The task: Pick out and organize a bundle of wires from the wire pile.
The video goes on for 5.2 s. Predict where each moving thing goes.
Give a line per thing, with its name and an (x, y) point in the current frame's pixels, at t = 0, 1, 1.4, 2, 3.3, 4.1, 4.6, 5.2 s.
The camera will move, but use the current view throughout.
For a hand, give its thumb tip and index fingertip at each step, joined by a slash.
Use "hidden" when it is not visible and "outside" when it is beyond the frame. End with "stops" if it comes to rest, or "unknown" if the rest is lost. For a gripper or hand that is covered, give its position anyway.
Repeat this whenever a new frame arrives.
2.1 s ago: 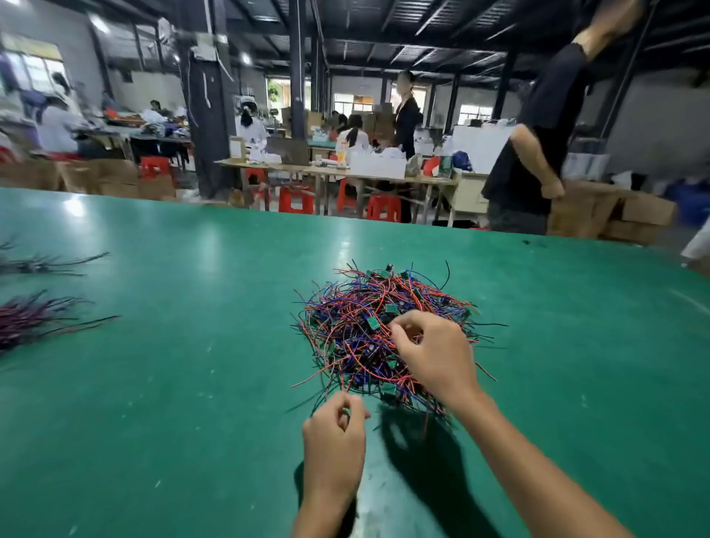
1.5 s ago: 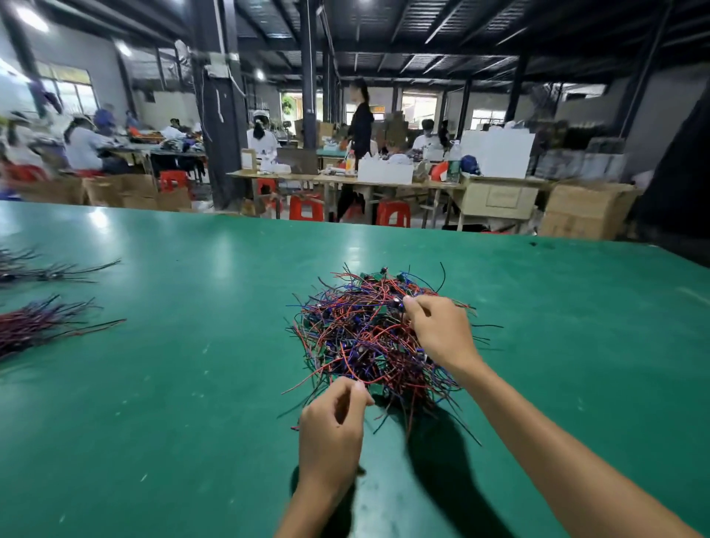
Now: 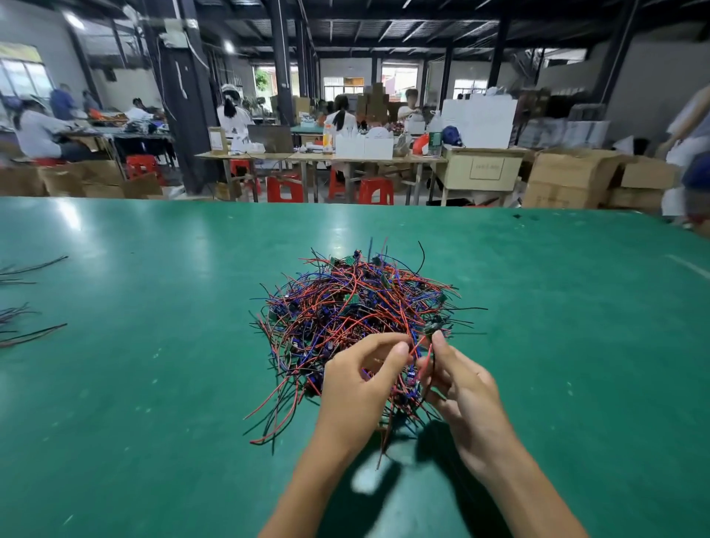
wired circuit module with silver-white top: (430, 333) (411, 343) (399, 346) (394, 340) (405, 409) (401, 414) (407, 449) (393, 413)
left hand: (407, 347)/(411, 343) (397, 350)/(416, 344) (380, 343)/(382, 344) (384, 350)/(385, 345) (411, 385)/(416, 387) (407, 390)/(416, 390) (433, 426)/(435, 435) (403, 389)/(415, 396)
right hand: (431, 335)/(415, 346) (414, 356)/(401, 329) (404, 361)/(413, 339) (424, 343)/(404, 338) (409, 360)/(393, 358) (406, 373)/(382, 380) (447, 362)/(428, 363) (398, 370)/(373, 377)

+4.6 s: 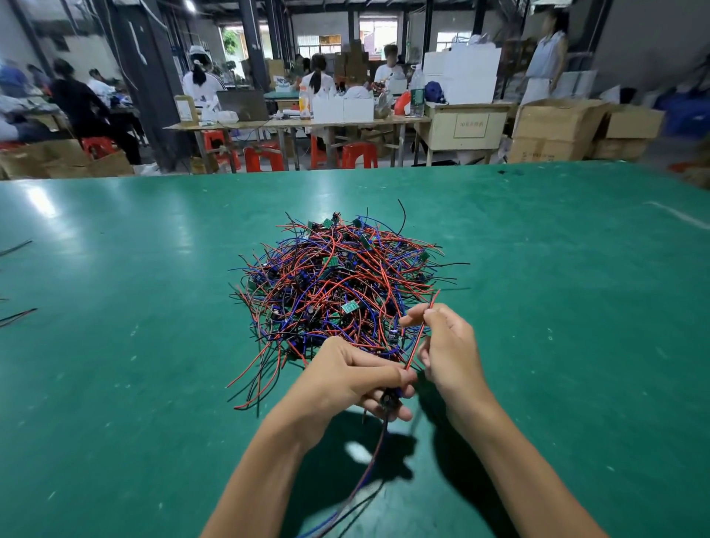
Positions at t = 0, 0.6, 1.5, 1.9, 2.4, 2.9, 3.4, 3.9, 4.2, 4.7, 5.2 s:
wired circuit module with silver-white top: (389, 399) (373, 366) (349, 317) (392, 313) (392, 346) (379, 354) (396, 394) (370, 360) (384, 382) (393, 368) (514, 296)
left hand: (413, 375)/(415, 384) (383, 343)/(394, 349) (341, 304)/(343, 295) (377, 325)/(372, 307) (393, 340)/(403, 323) (382, 333)/(399, 344) (408, 380)/(417, 394) (382, 342)/(397, 356) (397, 368)/(405, 383) (401, 346)/(418, 360) (380, 324)/(389, 315)
right hand: (427, 314)/(408, 317) (377, 326)/(352, 334) (361, 332)/(363, 318) (397, 307)/(387, 316) (385, 319)/(382, 321) (379, 323)/(358, 324) (420, 320)/(394, 324) (387, 314)/(356, 325) (397, 329)/(373, 337) (416, 294)/(381, 306) (518, 267)/(501, 269)

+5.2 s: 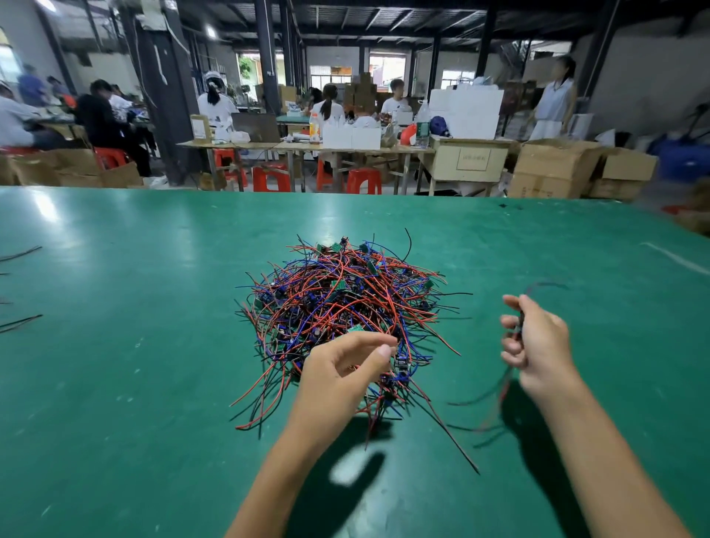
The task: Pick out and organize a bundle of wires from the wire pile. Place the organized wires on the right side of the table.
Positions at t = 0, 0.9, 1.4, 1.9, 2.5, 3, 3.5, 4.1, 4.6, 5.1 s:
wired circuit module with silver-white top: (518, 331) (526, 344) (531, 351) stops
small green circuit module with colored wires: hidden hidden (383, 353) (420, 357) (437, 343) (451, 331) (432, 325) (207, 276) (198, 347) (182, 357)
left hand: (388, 351)/(397, 342) (388, 378)/(389, 364) (365, 358)/(367, 338) (351, 340)/(357, 322) (325, 324)/(325, 311) (335, 336)/(344, 318) (402, 352)/(411, 350) (224, 274)/(220, 265) (215, 358)/(212, 342) (265, 342)/(275, 331)
right hand: (522, 302)/(505, 302) (521, 345)/(525, 326) (392, 375)/(383, 351) (422, 353)/(408, 342) (439, 345)/(415, 320) (447, 333)/(442, 323) (435, 328)/(431, 322) (405, 341)/(414, 319) (351, 341)/(355, 327) (370, 342)/(369, 323)

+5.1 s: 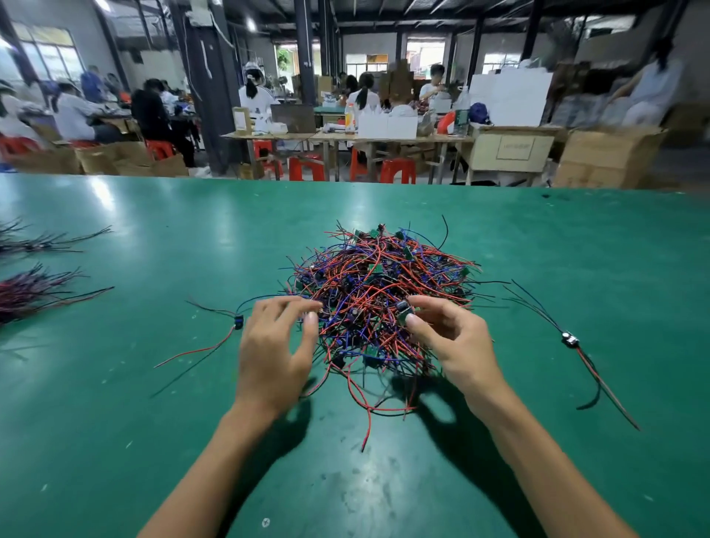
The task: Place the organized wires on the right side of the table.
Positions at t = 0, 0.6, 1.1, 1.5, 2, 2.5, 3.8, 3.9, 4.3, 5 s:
small green circuit module with colored wires: (405, 310) (403, 329) (386, 337) (374, 332) (381, 332) (212, 305) (161, 334) stops
small green circuit module with colored wires: hidden hidden hidden hidden hidden (402, 325) (392, 330) (386, 331) (338, 295) (207, 326)
left hand: (311, 315)/(319, 306) (381, 353)/(386, 352) (377, 347)/(384, 331) (373, 348)/(377, 326) (379, 362)/(371, 317) (219, 312)/(200, 309) (382, 353)/(392, 346) (382, 352)/(393, 350) (336, 313)/(347, 313) (244, 332)/(220, 312)
right hand: (407, 320)/(407, 303) (410, 331)/(405, 312) (389, 358)/(391, 311) (404, 349)/(405, 305) (390, 347)/(387, 343) (411, 329)/(411, 303) (408, 333)/(401, 311) (399, 340)/(393, 321) (404, 334)/(385, 325) (382, 364)/(375, 365)

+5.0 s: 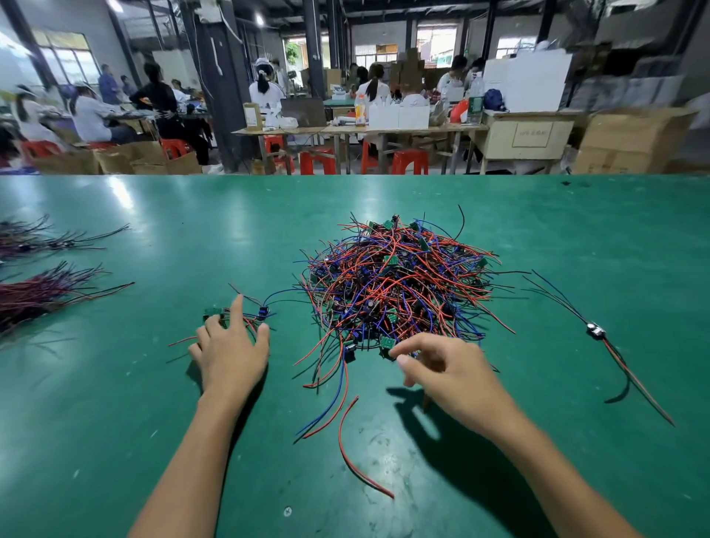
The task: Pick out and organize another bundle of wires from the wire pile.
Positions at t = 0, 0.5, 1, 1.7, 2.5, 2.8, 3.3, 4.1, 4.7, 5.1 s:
small green circuit module with colored wires: (225, 318) (210, 323) (195, 329) stops
small green circuit module with colored wires: (349, 355) (349, 355) hidden hidden (348, 354) (360, 330) (395, 344) (226, 319) (243, 313) (243, 313)
small green circuit module with colored wires: hidden hidden hidden hidden hidden hidden hidden hidden (408, 357) (398, 369)
loose red and black wire: (345, 458) (398, 387) (399, 385) (399, 383) hidden hidden hidden hidden hidden hidden
left hand: (261, 324)/(237, 305) (248, 314)/(242, 307) (378, 390)/(395, 373) (357, 376)/(375, 363) (359, 354)/(345, 349) (368, 336)/(366, 349) (383, 341)/(400, 351) (251, 318)/(245, 308) (349, 350)/(346, 360) (394, 381)/(387, 394)
right hand: (400, 355)/(393, 357) (383, 392)/(369, 369) (404, 396)/(391, 349) (433, 338)/(421, 332) (429, 355)/(417, 355) (424, 343)/(415, 341) (400, 337)/(387, 331) (405, 349)/(393, 340) (411, 354)/(401, 347) (395, 337)/(389, 331)

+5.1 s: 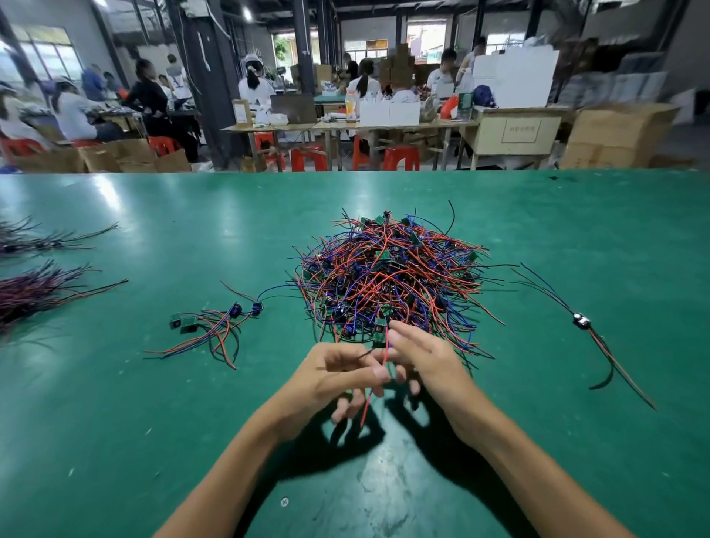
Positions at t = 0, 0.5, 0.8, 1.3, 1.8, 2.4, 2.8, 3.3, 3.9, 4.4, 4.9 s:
small green circuit module with colored wires: (390, 361) (372, 346) (371, 352) (371, 358) (351, 320) (222, 319) stops
left hand: (387, 373)/(381, 386) (357, 332)/(371, 332) (368, 345)/(374, 329) (371, 342)/(384, 352) (340, 325)/(355, 316) (222, 335)/(217, 314) (254, 316)/(259, 303) (376, 338)/(377, 315) (347, 312)/(351, 315) (386, 329)/(396, 332) (394, 326)/(399, 327)
right hand: (388, 331)/(382, 325) (372, 360)/(366, 337) (392, 325)/(373, 327) (436, 310)/(424, 275) (432, 306)/(418, 282) (418, 319)/(395, 305) (433, 343)/(438, 329) (442, 310)/(445, 318) (440, 341)/(452, 350) (452, 298)/(445, 301) (406, 332)/(397, 324)

